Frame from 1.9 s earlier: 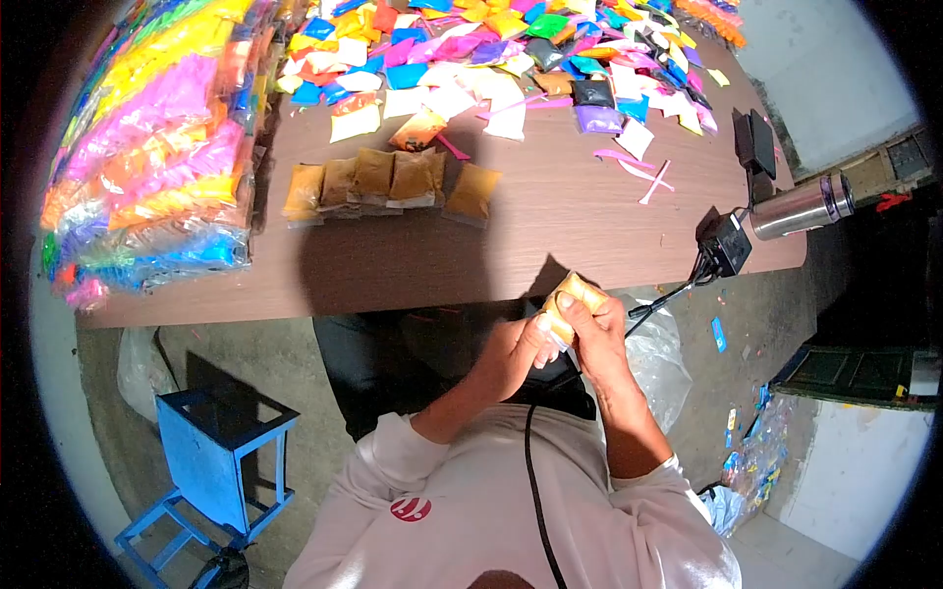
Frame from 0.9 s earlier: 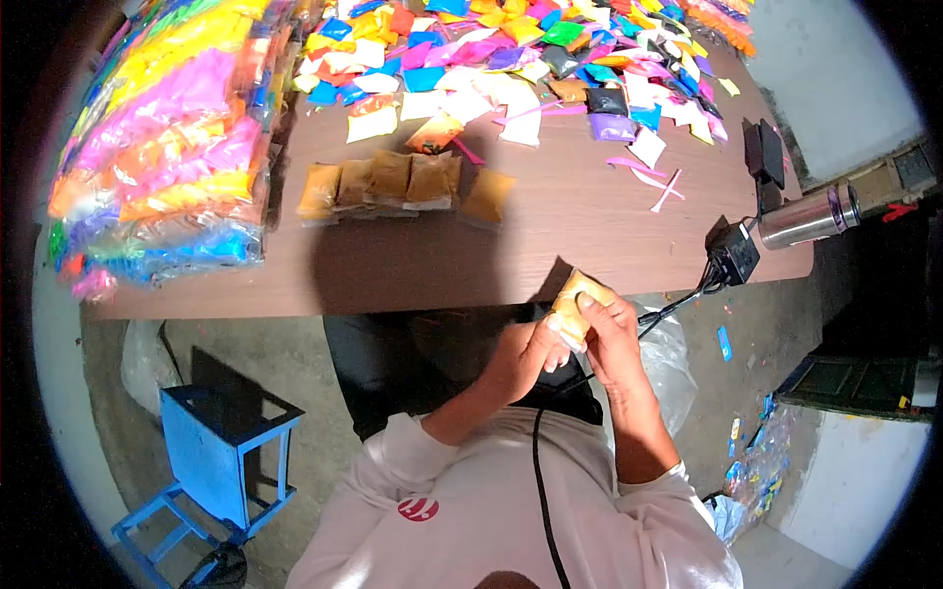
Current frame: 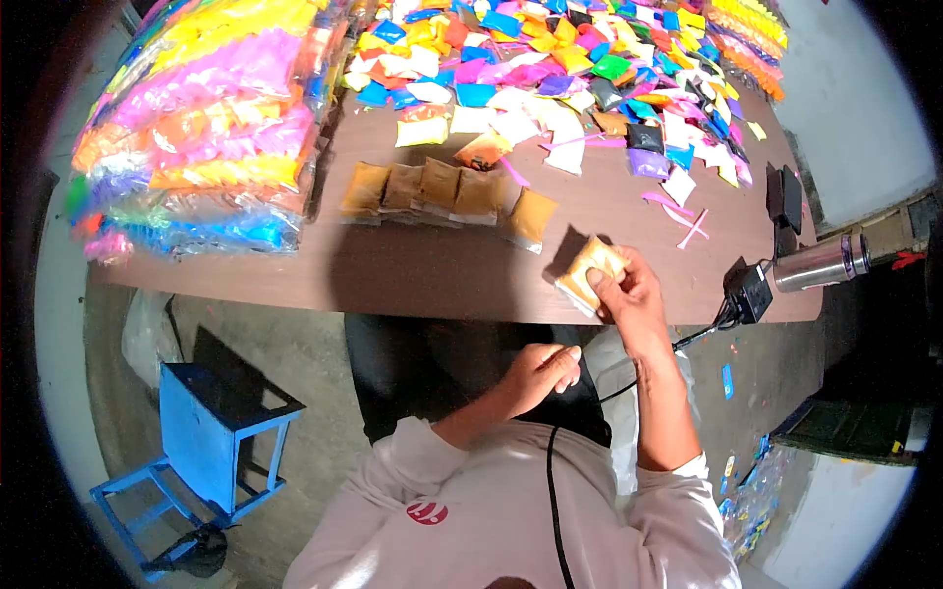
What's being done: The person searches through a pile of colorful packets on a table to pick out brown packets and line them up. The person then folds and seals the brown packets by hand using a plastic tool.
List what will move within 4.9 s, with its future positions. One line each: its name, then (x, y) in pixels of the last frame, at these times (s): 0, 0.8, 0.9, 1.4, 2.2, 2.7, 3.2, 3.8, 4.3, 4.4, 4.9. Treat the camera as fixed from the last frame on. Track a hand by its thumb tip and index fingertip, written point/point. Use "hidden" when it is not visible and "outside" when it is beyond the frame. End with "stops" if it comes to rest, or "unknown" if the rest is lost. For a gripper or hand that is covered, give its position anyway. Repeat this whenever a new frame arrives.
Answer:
brown packet: (592, 272) (528, 210) (528, 213) (530, 205) stops
brown packet: (610, 124) (610, 124) (610, 124) (610, 124) (608, 121) (640, 132) (577, 328) (587, 355) (589, 381) (586, 381) (596, 402)
left hand: (573, 350)/(567, 383) (515, 326)/(514, 349) (515, 329)/(513, 350) (507, 329)/(506, 346) (505, 328)/(503, 348) (532, 342)/(526, 365) (551, 341)/(561, 371) (569, 377)/(572, 395) (571, 410)/(570, 428) (571, 406)/(573, 424) (582, 434)/(579, 452)
right hand: (591, 274)/(596, 261) (531, 238)/(542, 188) (529, 241)/(537, 194) (530, 230)/(536, 185) (607, 127)/(613, 117) (661, 136)/(654, 141) (582, 366)/(587, 363) (599, 356)/(585, 364) (601, 383)/(587, 386) (601, 383)/(583, 379) (609, 404)/(600, 394)

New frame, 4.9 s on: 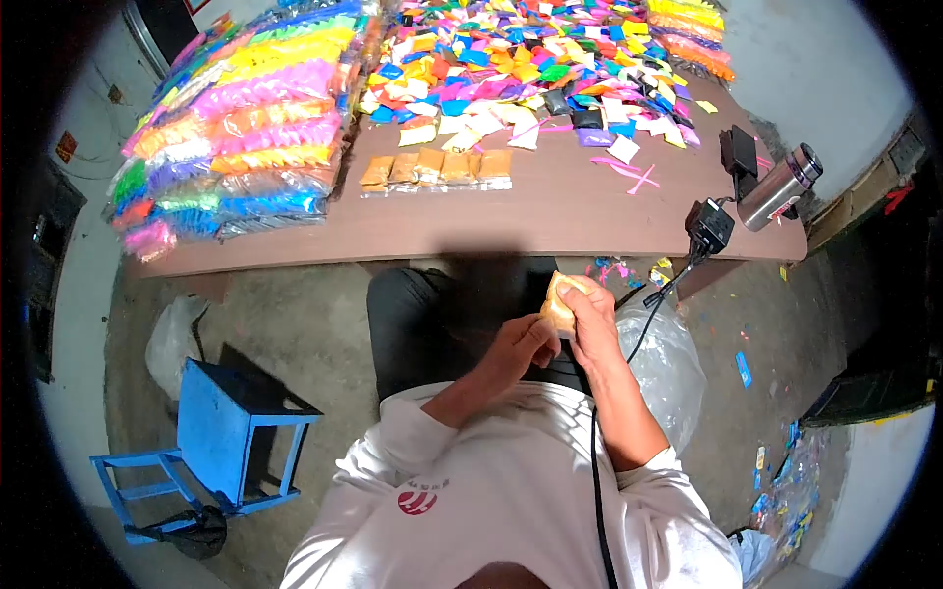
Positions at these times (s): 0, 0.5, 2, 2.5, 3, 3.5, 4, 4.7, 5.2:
brown packet: (561, 303) (558, 303) (562, 328) (557, 319) (556, 318) (551, 314) (539, 251) (530, 239) (531, 237)
left hand: (548, 322)/(551, 347) (542, 323)/(550, 350) (550, 335)/(552, 364) (537, 324)/(542, 357) (541, 328)/(538, 358) (544, 321)/(542, 354) (535, 254)/(541, 284) (525, 245)/(532, 272) (524, 246)/(533, 270)
right hand: (564, 286)/(557, 283) (567, 311)/(553, 305) (564, 312)/(560, 313) (560, 321)/(549, 319) (559, 317)/(549, 315) (565, 296)/(557, 308) (631, 186)/(643, 195) (636, 184)/(645, 183) (636, 210)/(645, 206)

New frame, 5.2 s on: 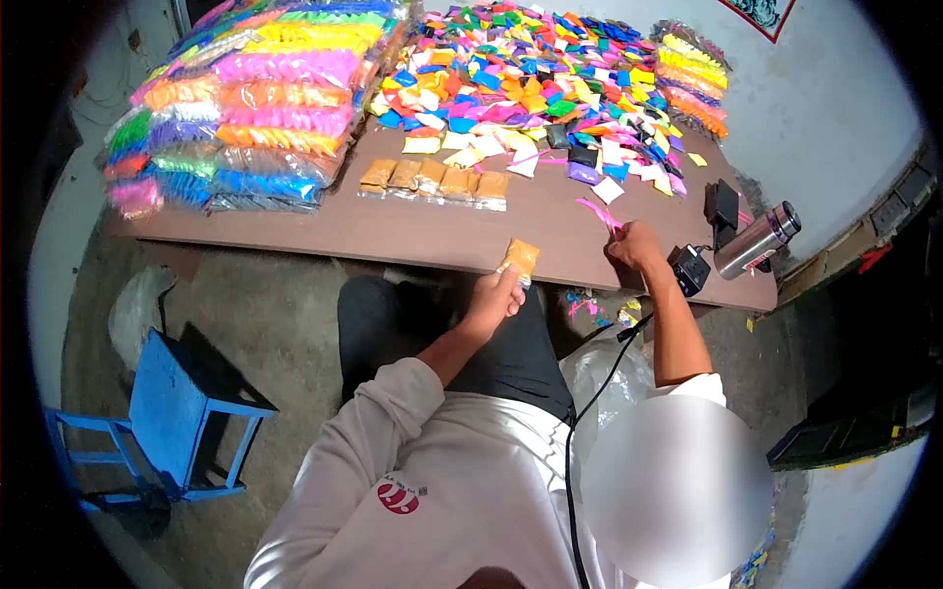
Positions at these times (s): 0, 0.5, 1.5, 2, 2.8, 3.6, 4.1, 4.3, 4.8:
pink plastic tool: (616, 230) (589, 243) (552, 255) (537, 259) (554, 235) (545, 245) (535, 235) (530, 235) (553, 251)
right hand: (620, 248)/(628, 245) (573, 249)/(577, 252) (537, 257)/(538, 258) (526, 255)/(529, 254) (542, 238)/(540, 243) (529, 258)/(528, 261) (523, 253)/(529, 255) (517, 254)/(525, 258) (531, 253)/(532, 259)

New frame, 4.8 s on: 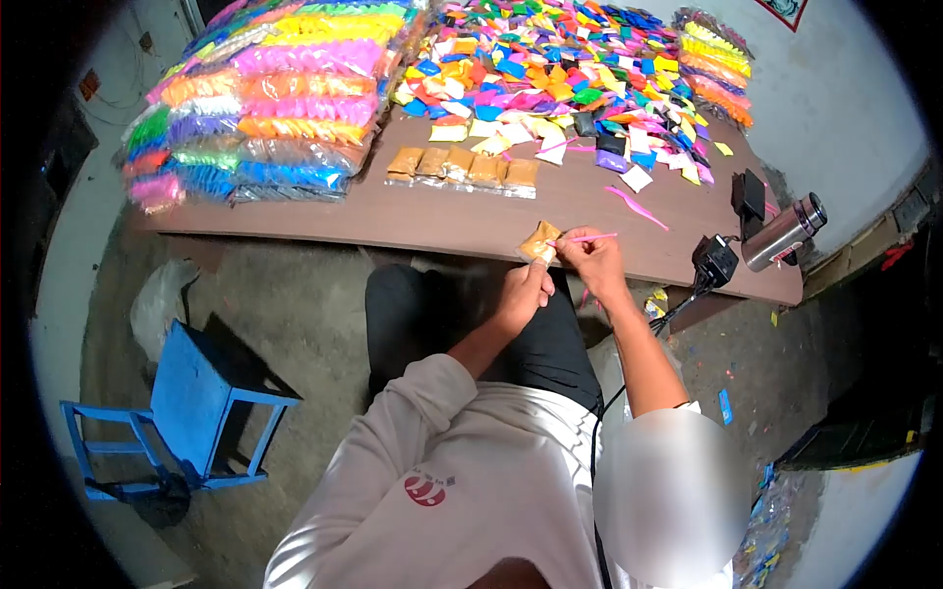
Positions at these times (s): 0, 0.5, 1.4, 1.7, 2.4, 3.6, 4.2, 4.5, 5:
brown packet: (541, 243) (541, 244) (541, 245) (541, 245) (542, 246) (564, 271) (573, 280) (569, 290) (571, 288)
pink plastic tool: (585, 239) (585, 223) (579, 233) (577, 232) (656, 218) (668, 231) stops
left hand: (539, 263)/(546, 288) (538, 260)/(543, 287) (540, 258)/(543, 286) (540, 261)/(544, 288) (537, 260)/(539, 286) (573, 320)/(556, 325) (566, 300)/(563, 330) stops
right hand: (562, 240)/(562, 247) (564, 228)/(567, 232) (567, 237)/(570, 238) (559, 236)/(562, 235) (639, 226)/(641, 232) (579, 278)/(574, 274) (577, 283)/(569, 291) (567, 291)/(559, 301) (569, 294)/(562, 303)

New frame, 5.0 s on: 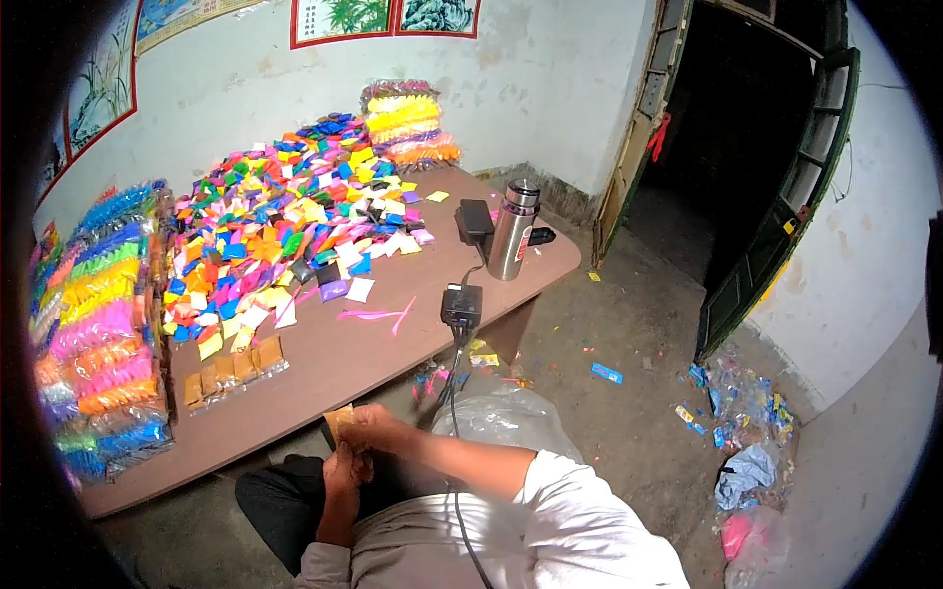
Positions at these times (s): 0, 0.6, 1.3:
brown packet: (340, 424) (345, 421) (331, 368)
right hand: (341, 429)/(344, 438) (340, 419)/(343, 431) (334, 372)/(332, 369)

